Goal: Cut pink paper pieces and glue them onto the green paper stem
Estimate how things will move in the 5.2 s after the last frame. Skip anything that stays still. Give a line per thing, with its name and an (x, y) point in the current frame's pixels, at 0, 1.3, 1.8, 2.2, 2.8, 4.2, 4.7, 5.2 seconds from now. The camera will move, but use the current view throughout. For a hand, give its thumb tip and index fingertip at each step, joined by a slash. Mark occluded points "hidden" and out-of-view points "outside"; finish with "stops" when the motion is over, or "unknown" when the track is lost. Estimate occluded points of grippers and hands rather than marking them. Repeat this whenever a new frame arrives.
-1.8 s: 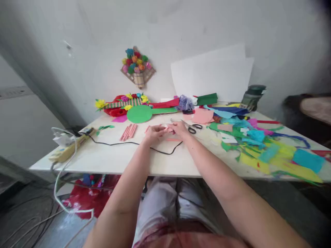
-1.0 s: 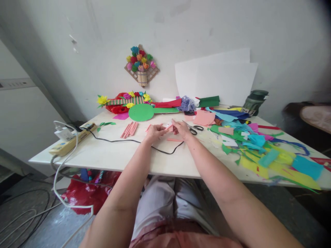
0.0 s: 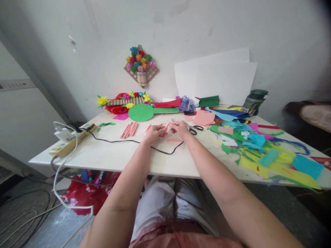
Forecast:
black-handled scissors: (192, 128) (192, 128) (192, 128) (192, 128) hidden (177, 122) (170, 130) (170, 130)
small pink paper piece: (168, 127) (165, 126) (164, 127) (164, 125) (161, 125) (155, 122) stops
left hand: (168, 129)/(166, 133) (162, 124)/(163, 124) (160, 122)/(159, 125) (164, 125)/(163, 127) (161, 124)/(159, 127) (155, 120)/(155, 122) (152, 120)/(152, 122) (151, 120)/(150, 121)
right hand: (169, 125)/(170, 128) (164, 128)/(166, 131) (164, 130)/(167, 133) (163, 128)/(166, 132) (184, 118)/(183, 118) (173, 124)/(174, 122) (168, 135)/(169, 133) (167, 135)/(169, 134)

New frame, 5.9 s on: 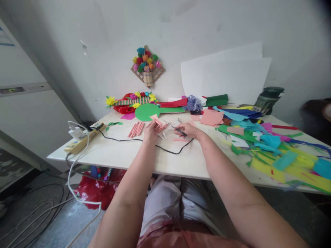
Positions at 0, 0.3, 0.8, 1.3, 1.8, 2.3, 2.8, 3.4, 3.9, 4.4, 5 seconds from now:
left hand: (156, 120)/(155, 121) (156, 120)/(156, 121) (157, 120)/(157, 120) (157, 120)/(157, 120) (157, 120)/(157, 120) (157, 120)/(157, 120) (158, 120)/(158, 120) (161, 122)/(160, 122) stops

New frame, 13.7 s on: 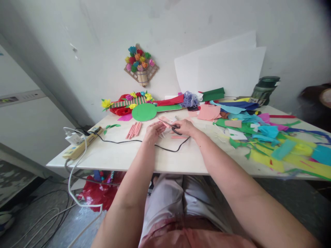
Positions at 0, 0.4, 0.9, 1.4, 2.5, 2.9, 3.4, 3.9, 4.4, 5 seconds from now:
black-handled scissors: (171, 126) (171, 126) (171, 126) (171, 126) (171, 126) (171, 125) (171, 124) (188, 119) (192, 115) (193, 117)
small pink paper piece: (164, 123) (164, 123) (165, 123) (166, 124) (166, 125) (166, 125) (166, 126) (161, 127) (160, 125) (154, 122)
left hand: (162, 124)/(162, 122) (162, 123)/(161, 122) (162, 124)/(162, 123) (163, 123)/(163, 123) (165, 124)/(164, 123) (166, 124)/(165, 124) (165, 124)/(165, 124) (162, 123)/(163, 122) (161, 122)/(161, 122) (155, 119)/(154, 119)
right hand: (171, 132)/(171, 128) (171, 132)/(170, 127) (171, 132)/(171, 128) (172, 131)/(171, 127) (171, 131)/(170, 127) (172, 131)/(171, 126) (173, 129)/(171, 124) (186, 121)/(189, 121) (187, 115)/(190, 119) (193, 121)/(195, 120)

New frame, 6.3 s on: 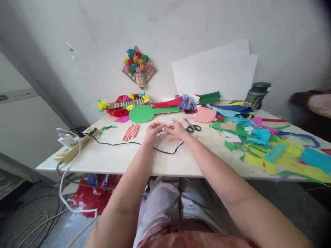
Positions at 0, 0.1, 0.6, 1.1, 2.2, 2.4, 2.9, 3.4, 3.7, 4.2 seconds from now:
small pink paper piece: (162, 125) (163, 125) (163, 127) (163, 128) (164, 127) (164, 127) (173, 138) (173, 138) (173, 138) hidden
left hand: (164, 125)/(162, 126) (165, 125)/(164, 125) (165, 126)/(163, 128) (161, 123)/(160, 126) (160, 123)/(159, 126) (160, 122)/(160, 126) (157, 120)/(158, 123) (164, 126)/(162, 122) (171, 127)/(170, 122) (197, 130)/(194, 126)
right hand: (163, 129)/(166, 133) (164, 129)/(166, 133) (163, 129)/(165, 134) (162, 132)/(164, 136) (164, 128)/(166, 132) (166, 128)/(167, 131) (176, 135)/(176, 134) (190, 107)/(192, 116) (193, 103)/(191, 113) (205, 98)/(195, 107)

